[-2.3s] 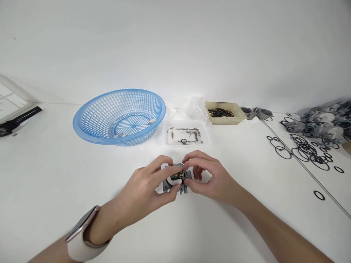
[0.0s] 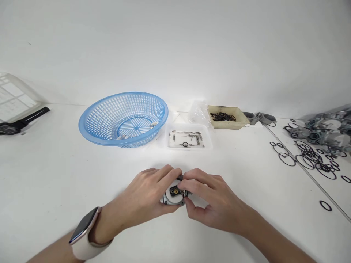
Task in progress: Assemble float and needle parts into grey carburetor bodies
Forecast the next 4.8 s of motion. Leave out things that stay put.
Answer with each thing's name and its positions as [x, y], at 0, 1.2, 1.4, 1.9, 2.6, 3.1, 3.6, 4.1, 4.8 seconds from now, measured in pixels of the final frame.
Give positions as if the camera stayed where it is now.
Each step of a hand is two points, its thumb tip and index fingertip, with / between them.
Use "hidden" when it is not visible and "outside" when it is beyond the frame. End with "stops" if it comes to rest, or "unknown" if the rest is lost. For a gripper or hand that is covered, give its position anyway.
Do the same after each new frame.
grey carburetor body with white float: [175, 192] [175, 190] [176, 189] [177, 188] [177, 184] stops
left hand: [172, 195]/[181, 180] [171, 196]/[183, 178] [170, 196]/[185, 178] [169, 195]/[187, 175] [175, 198]/[186, 170] [182, 191]/[188, 172] [181, 189]/[189, 172] [182, 192]/[189, 173] [184, 193]/[188, 177]
right hand: [193, 194]/[179, 191] [194, 192]/[179, 187] [193, 193]/[178, 185] [192, 190]/[179, 181] [191, 183]/[184, 187] [190, 183]/[186, 190] [191, 184]/[186, 188] [192, 183]/[187, 189] [190, 185]/[188, 192]

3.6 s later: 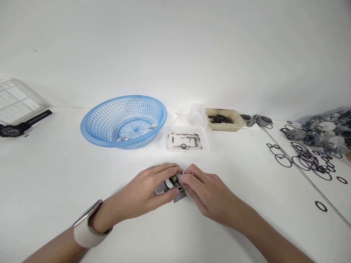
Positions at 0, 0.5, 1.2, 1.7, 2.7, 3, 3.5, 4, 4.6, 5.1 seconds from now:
left hand: [178, 189]/[186, 173] [179, 192]/[187, 174] [181, 193]/[185, 178] [180, 193]/[185, 173] [179, 193]/[183, 175] [178, 197]/[181, 171] [177, 196]/[183, 181] [175, 196]/[183, 179] [174, 183]/[180, 172] [175, 184]/[180, 170]
right hand: [188, 184]/[183, 188] [189, 183]/[184, 189] [187, 185]/[185, 192] [188, 183]/[186, 190] [187, 185]/[185, 189] [184, 180]/[183, 187] [181, 181]/[186, 189] [186, 177]/[188, 185] [183, 179]/[188, 186] [184, 180]/[189, 186]

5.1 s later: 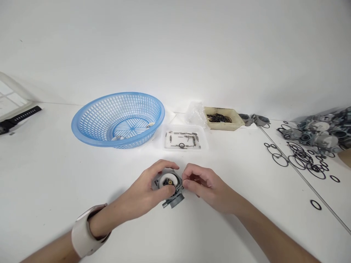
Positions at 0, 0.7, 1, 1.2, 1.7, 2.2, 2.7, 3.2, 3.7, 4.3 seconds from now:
left hand: [172, 185]/[178, 170] [174, 186]/[178, 172] [175, 182]/[178, 172] [172, 200]/[179, 179] [171, 196]/[179, 180] [168, 194]/[180, 178] [169, 194]/[184, 180] [171, 194]/[182, 180] [174, 194]/[177, 180] [179, 197]/[172, 179]
right hand: [182, 181]/[187, 187] [181, 179]/[185, 187] [180, 175]/[183, 184] [180, 175]/[183, 184] [180, 174]/[183, 183] [181, 175]/[183, 183] [181, 175]/[182, 184] [180, 176]/[180, 184] [180, 178]/[176, 178] [177, 188]/[173, 175]

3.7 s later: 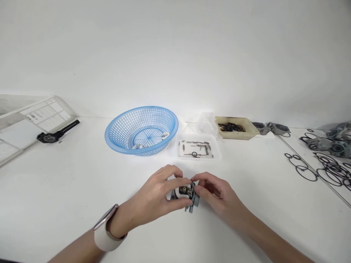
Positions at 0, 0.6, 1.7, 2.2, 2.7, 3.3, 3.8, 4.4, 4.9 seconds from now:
right hand: [195, 184]/[191, 185] [192, 195]/[188, 182] [192, 194]/[188, 183] [192, 194]/[188, 185] [193, 194]/[189, 185] [194, 194]/[189, 186] stops

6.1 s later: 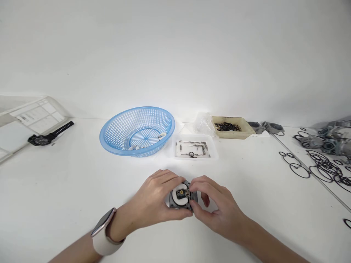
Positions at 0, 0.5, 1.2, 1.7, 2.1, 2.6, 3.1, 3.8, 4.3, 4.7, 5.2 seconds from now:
grey carburetor body with white float: [182, 195] [182, 196] [182, 197] [183, 196] [183, 197] [182, 197] [183, 198] [182, 206] stops
left hand: [190, 210]/[187, 187] [191, 214]/[187, 188] [192, 212]/[188, 188] [192, 212]/[188, 189] [192, 213]/[188, 189] [192, 214]/[187, 188] [193, 216]/[189, 189] [189, 221]/[186, 196] stops
right hand: [196, 200]/[190, 194] [197, 198]/[190, 193] [196, 198]/[189, 191] [195, 202]/[186, 195] [195, 201]/[187, 194] [196, 202]/[186, 195] [197, 204]/[188, 196] [197, 215]/[185, 204] [197, 217]/[184, 204] [198, 218]/[184, 205] [198, 215]/[185, 205]

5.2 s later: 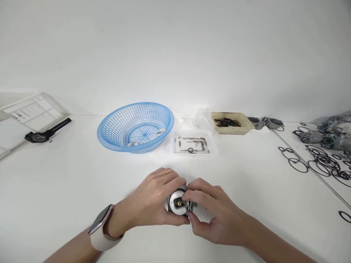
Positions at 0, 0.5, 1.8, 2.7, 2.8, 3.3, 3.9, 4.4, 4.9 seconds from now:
left hand: [187, 213]/[184, 192] [187, 214]/[184, 195] [188, 212]/[185, 191] [185, 207]/[185, 190] [184, 206]/[185, 190] [184, 205]/[186, 190] [186, 208]/[186, 193] [187, 210]/[187, 192] [188, 212]/[186, 195]

